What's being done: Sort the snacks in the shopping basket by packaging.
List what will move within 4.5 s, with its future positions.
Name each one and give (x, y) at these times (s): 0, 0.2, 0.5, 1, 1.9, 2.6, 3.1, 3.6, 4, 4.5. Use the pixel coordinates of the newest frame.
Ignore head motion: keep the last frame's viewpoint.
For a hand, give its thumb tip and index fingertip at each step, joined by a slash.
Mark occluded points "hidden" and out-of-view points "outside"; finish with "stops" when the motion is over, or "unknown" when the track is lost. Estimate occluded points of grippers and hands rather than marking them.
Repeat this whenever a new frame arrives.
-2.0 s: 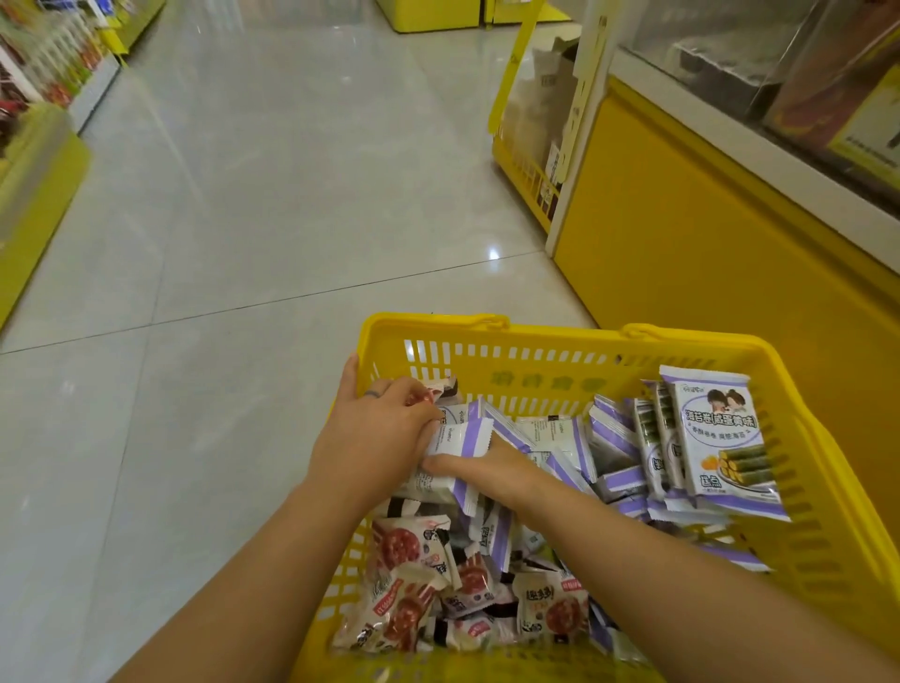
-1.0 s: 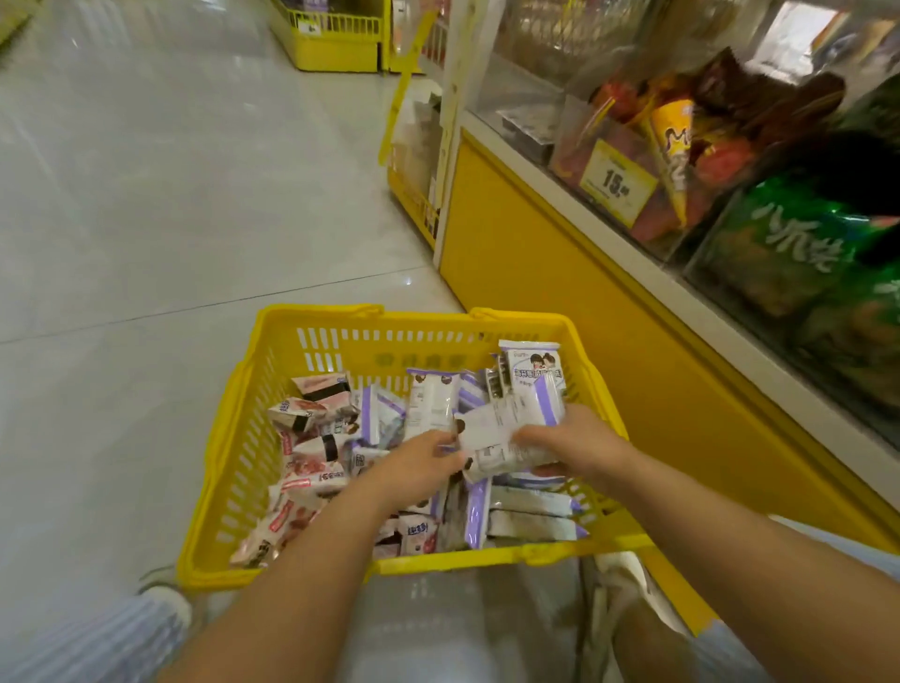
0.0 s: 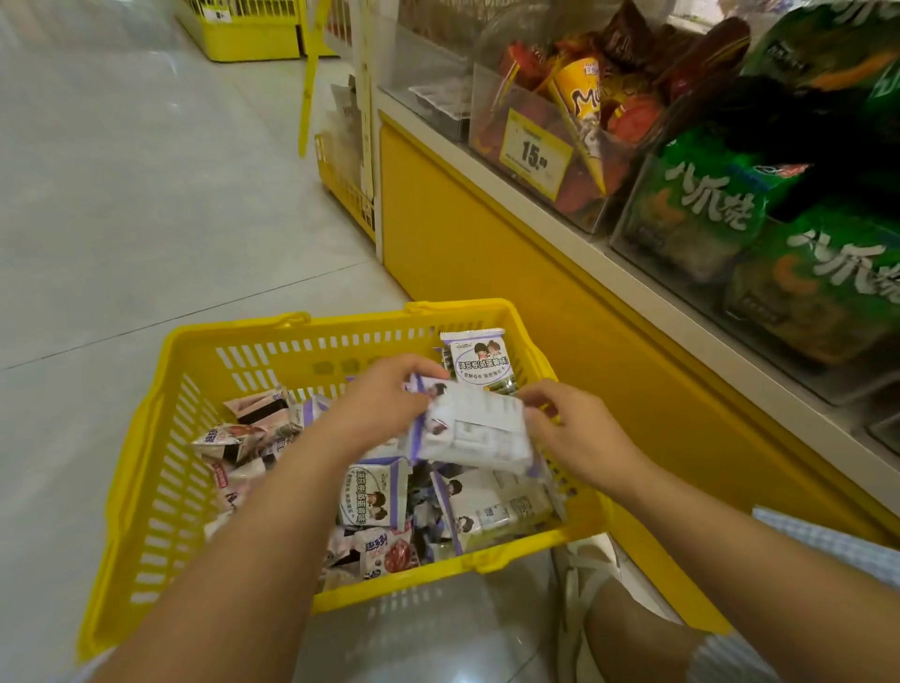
white and purple seaweed roll packs: (471, 425) (501, 495) (489, 507) (501, 511) stops
white and purple seaweed roll pack: (376, 415) (376, 415) (376, 415) (374, 415) (482, 358) (484, 373) stops
white and purple seaweed roll pack: (371, 493) (371, 493) (371, 493) (336, 470) (362, 366) (499, 414) (487, 486) (457, 442) (464, 435) (460, 442)
left hand: (427, 395)/(450, 377) (460, 480)/(485, 461) (455, 484)/(475, 463) (339, 478)/(351, 449) (371, 366)/(372, 373) (492, 406)/(493, 394) (472, 461)/(460, 452) (439, 419)/(442, 444) (456, 418)/(451, 453) (461, 438)/(457, 431)
right hand: (521, 402)/(512, 389) (521, 427)/(512, 403) (488, 507)/(468, 458) (384, 439)/(397, 389) (477, 386)/(474, 338) (533, 377)/(541, 359) (496, 478)/(480, 426) (501, 463)/(482, 446) (504, 448)/(485, 438) (489, 452)/(482, 440)

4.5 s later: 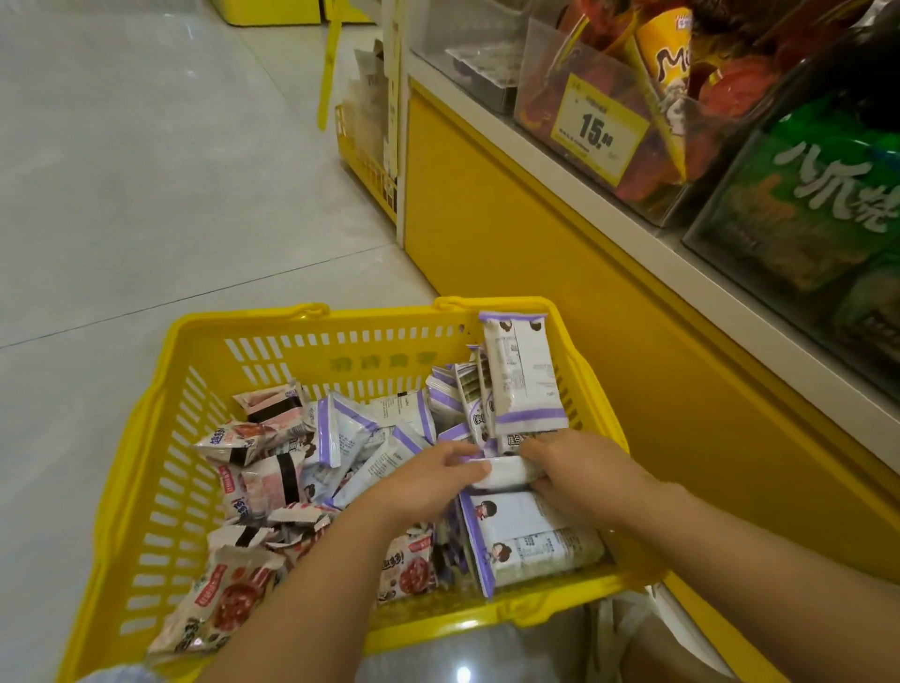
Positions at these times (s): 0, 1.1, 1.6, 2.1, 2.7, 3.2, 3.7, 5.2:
white and purple seaweed roll pack: (380, 462) (405, 463) (293, 390) (217, 345) (239, 308) (512, 433) (525, 438) (452, 419)
white and purple seaweed roll pack: (342, 430) (342, 430) (342, 430) (327, 433) (383, 395) (539, 512) (519, 526) (507, 425)
left hand: (492, 454)/(485, 442) (401, 473)/(389, 425) (297, 386)/(285, 373) (236, 358)/(214, 331) (271, 318)/(241, 286) (485, 425)/(475, 372) (511, 439)/(499, 399) (440, 384)/(439, 369)
right hand: (523, 471)/(514, 455) (466, 493)/(465, 448) (382, 403)/(385, 383) (287, 438)/(340, 385) (402, 372)/(441, 289) (569, 488)/(582, 452) (540, 505)/(548, 435) (523, 453)/(520, 353)

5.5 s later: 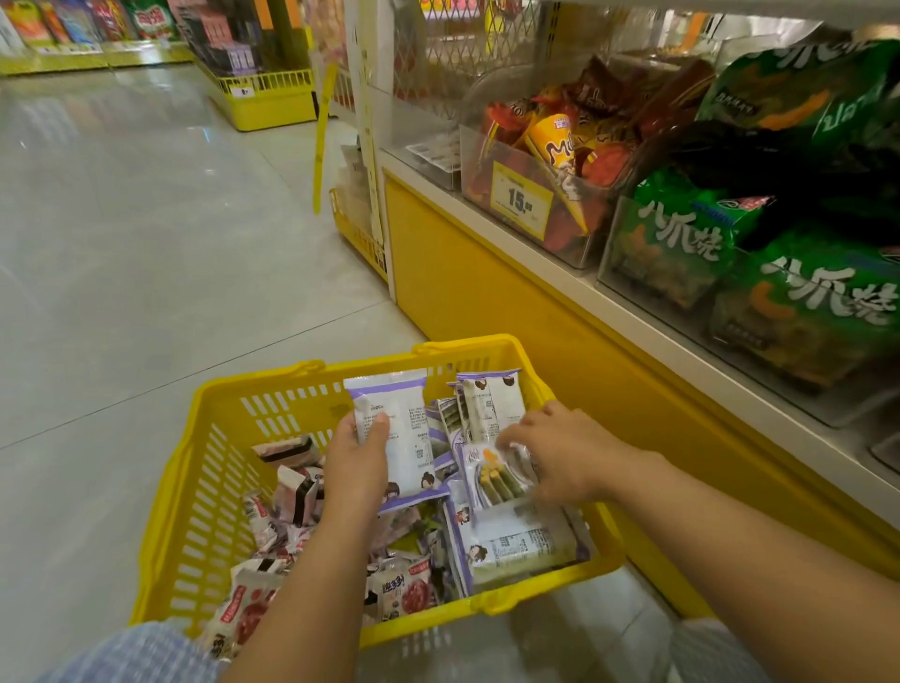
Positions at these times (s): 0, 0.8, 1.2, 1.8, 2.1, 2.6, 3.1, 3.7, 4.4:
white and purple seaweed roll pack: (397, 437) (489, 387) (500, 394) stops
white and purple seaweed roll pack: (495, 476) (510, 478) (514, 483) (517, 466) stops
white and purple seaweed roll pack: (373, 461) (373, 461) (373, 461) (373, 461) (368, 467) (365, 483) (374, 500) (392, 501) (534, 371)
left hand: (378, 407)/(380, 404) (494, 391)/(482, 364) (506, 434)/(490, 390) (366, 473)/(366, 456) (326, 470)/(331, 449) (296, 480)/(306, 455) (301, 482)/(307, 459) (305, 477)/(309, 456) (440, 432)/(440, 412)
right hand: (515, 495)/(491, 437) (511, 439)/(503, 386) (518, 521)/(507, 420) (396, 498)/(389, 443) (374, 475)/(372, 437) (375, 492)/(376, 458) (379, 527)/(370, 459) (359, 500)/(360, 444) (495, 381)/(520, 335)

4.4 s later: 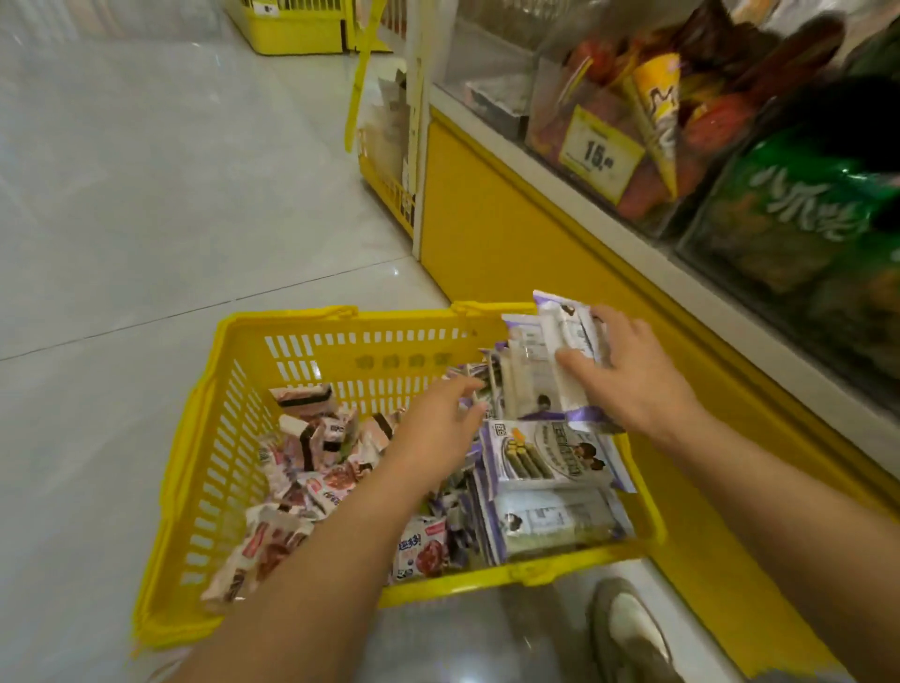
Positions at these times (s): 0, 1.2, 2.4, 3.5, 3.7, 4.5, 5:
white and purple seaweed roll pack: (574, 345) (609, 434) stops
pink cookie packet with black stripe: hidden hidden (398, 492) (391, 491) (382, 456) (284, 442) (283, 453)
pink cookie packet with black stripe: hidden (371, 428) (366, 429) (351, 423) stops
left hand: (483, 396)/(481, 375) (217, 433)/(250, 425) (257, 396)/(277, 390) (256, 394)/(278, 394) (252, 389)/(274, 389) (240, 388)/(261, 382) (244, 389)/(264, 382)
right hand: (555, 347)/(582, 303) (352, 522)/(348, 459) (382, 467)/(381, 412) (401, 504)/(403, 454) (396, 475)/(413, 442) (317, 437)/(317, 408) (413, 576)/(377, 509)

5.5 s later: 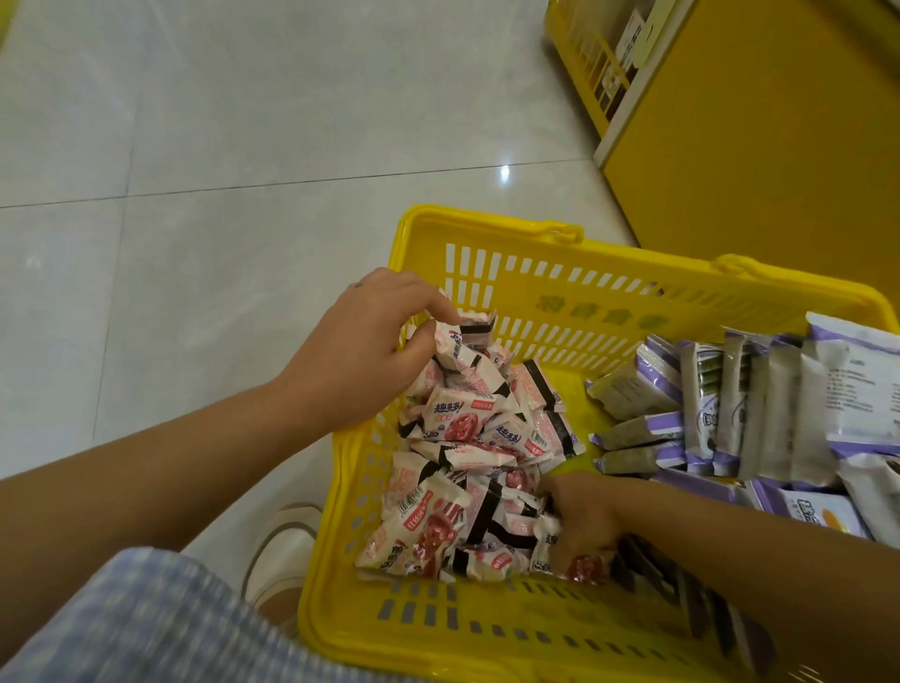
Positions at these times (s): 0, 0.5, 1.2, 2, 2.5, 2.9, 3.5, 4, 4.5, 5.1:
pink cookie packet with blue logo: (565, 552) (572, 533) (521, 493) stops
pink cookie packet with black stripe: (532, 387) (532, 387) (532, 388) (533, 388) (575, 354) (502, 405) stops
small pink cookie packet: hidden hidden hidden hidden hidden (496, 341) (519, 341) (513, 365) (507, 345) (498, 339)
left hand: (431, 318)/(459, 317) (433, 319)/(461, 318) (465, 368)/(479, 357) (455, 416)/(458, 387) (458, 416)/(455, 387) (453, 397)/(462, 370) (470, 438)/(501, 397) (462, 433)/(496, 396) (463, 434)/(492, 396) (456, 429)/(494, 396)
right hand: (546, 567)/(527, 502) (546, 546)/(539, 493) (464, 418)/(441, 374) (520, 389)/(546, 399) (577, 371)/(587, 366) (521, 363)/(529, 329) (490, 403)/(503, 394) (512, 371)/(523, 370) (524, 359)/(508, 327) (496, 346)/(492, 330)

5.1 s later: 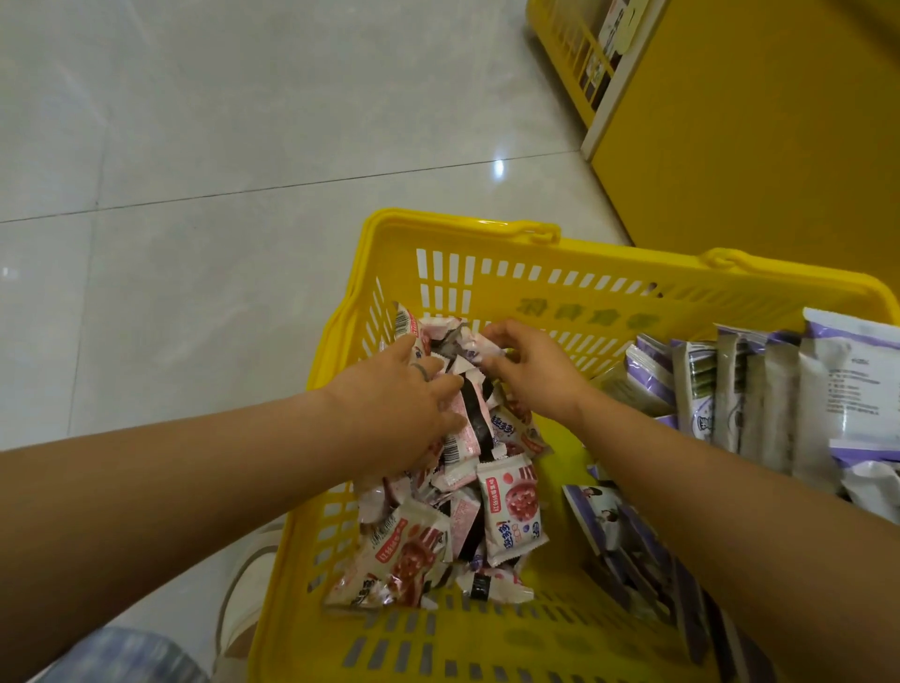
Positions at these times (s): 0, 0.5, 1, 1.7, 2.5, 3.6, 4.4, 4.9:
pink cookie packet with blue logo: (512, 507) (512, 507) (512, 507) (513, 508) (476, 354) (449, 344) (449, 344) hidden
small pink cookie packet: (478, 346) (493, 360) (485, 361) (488, 376) (488, 376) (488, 376) hidden hidden
small pink cookie packet: (494, 586) (494, 586) (494, 586) (494, 586) (494, 586) (477, 586) (476, 353) (458, 353)
left hand: (435, 444)/(476, 407) (440, 449)/(476, 407) (438, 453)/(474, 408) (439, 451)/(474, 408) (449, 389)/(475, 354) (450, 461)/(486, 408) (466, 378)/(470, 356) (432, 422)/(462, 351)
right hand: (479, 353)/(474, 336) (522, 362)/(512, 339) (493, 377)/(502, 338) (511, 486)/(523, 448) (473, 376)/(465, 344) (488, 607)/(479, 565) (465, 368)/(455, 327) (462, 433)/(464, 347)

